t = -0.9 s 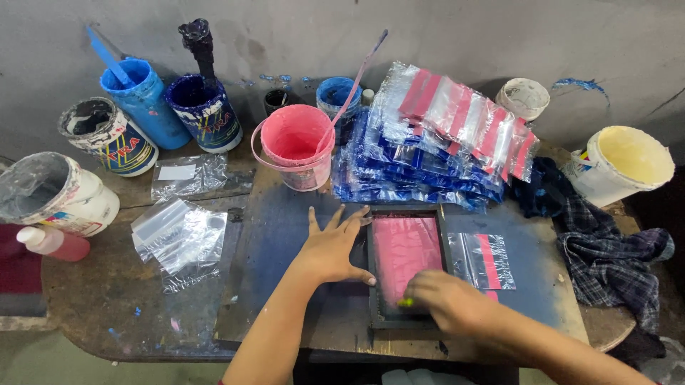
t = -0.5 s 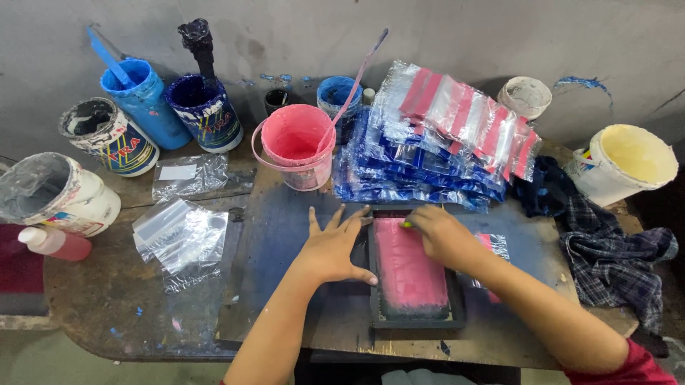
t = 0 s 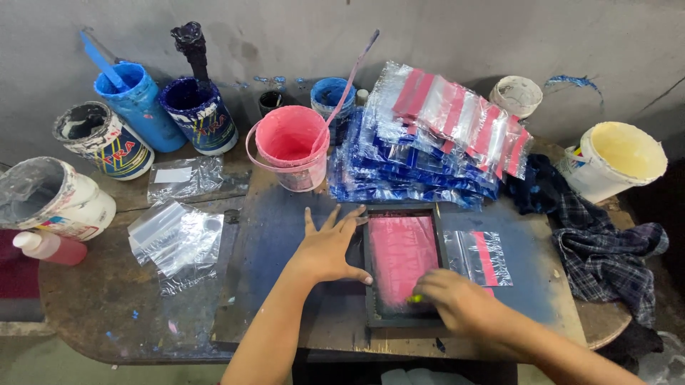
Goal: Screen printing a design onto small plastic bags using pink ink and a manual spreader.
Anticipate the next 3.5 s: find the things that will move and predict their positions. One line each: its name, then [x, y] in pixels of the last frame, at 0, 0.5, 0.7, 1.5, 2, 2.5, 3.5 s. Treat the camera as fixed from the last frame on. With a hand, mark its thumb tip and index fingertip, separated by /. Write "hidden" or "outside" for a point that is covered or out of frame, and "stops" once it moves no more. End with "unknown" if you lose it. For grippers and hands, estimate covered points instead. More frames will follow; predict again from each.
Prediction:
small yellow ink spreader: [415, 299] [411, 232] [415, 281] [400, 242] [411, 266] [396, 208] [399, 208]
left hand: [372, 283]/[364, 222] [374, 282]/[363, 225] [371, 283]/[362, 218] [375, 282]/[363, 219] [379, 280]/[364, 219] [380, 247]/[360, 248] [374, 244]/[358, 253]
right hand: [433, 299]/[417, 294] [424, 235]/[411, 233] [437, 287]/[413, 277] [413, 250]/[397, 242] [424, 266]/[405, 264] [398, 204]/[399, 204] [495, 245]/[502, 241]

